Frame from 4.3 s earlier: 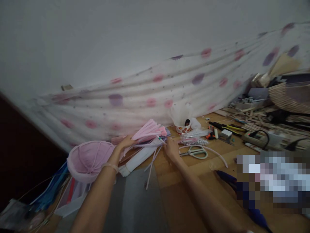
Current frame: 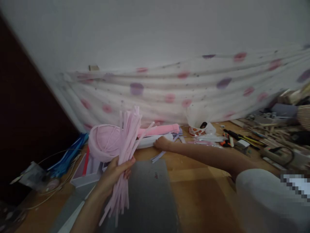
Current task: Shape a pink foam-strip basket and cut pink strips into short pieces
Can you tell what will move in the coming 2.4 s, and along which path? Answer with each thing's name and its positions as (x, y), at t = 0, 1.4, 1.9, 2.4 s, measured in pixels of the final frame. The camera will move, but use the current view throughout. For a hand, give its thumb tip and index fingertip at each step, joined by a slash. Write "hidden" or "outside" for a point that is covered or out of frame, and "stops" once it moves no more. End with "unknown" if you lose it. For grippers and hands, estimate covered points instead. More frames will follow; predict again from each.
bunch of pale pink strips: (124, 162) hidden hidden outside
bundle of white strips: (154, 140) (149, 147) stops
right hand: (155, 149)/(154, 144) (133, 232)/(129, 216) outside outside

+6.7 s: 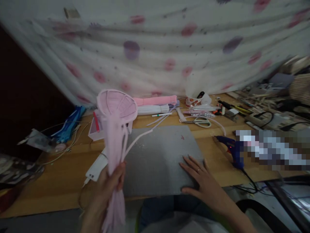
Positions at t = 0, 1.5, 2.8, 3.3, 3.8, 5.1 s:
bunch of pale pink strips: (115, 168) (162, 137) (165, 125) stops
single pale pink strip: (138, 138) (150, 146) (138, 175) (110, 161) (83, 147) (83, 147)
single pale pink strip: (218, 124) (218, 124) (218, 124) hidden hidden (175, 194)
left hand: (123, 161)/(120, 171) (158, 130)/(157, 132) (110, 153)/(104, 164) unknown
right hand: (181, 191)/(179, 166) (171, 141)/(168, 130) (175, 143)/(174, 149) (205, 114)/(202, 113) (198, 111)/(202, 109) (172, 192)/(169, 178)

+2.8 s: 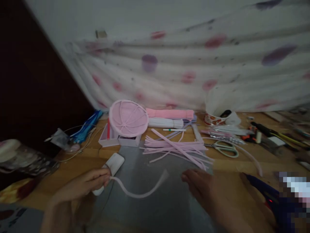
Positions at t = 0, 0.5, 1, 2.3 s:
single pale pink strip: (138, 195) (113, 172) (92, 152) (92, 152)
single pale pink strip: (247, 153) hidden hidden outside
right hand: (185, 176)/(183, 182) (232, 144)/(226, 140) (221, 134)/(227, 132) outside/(171, 222)

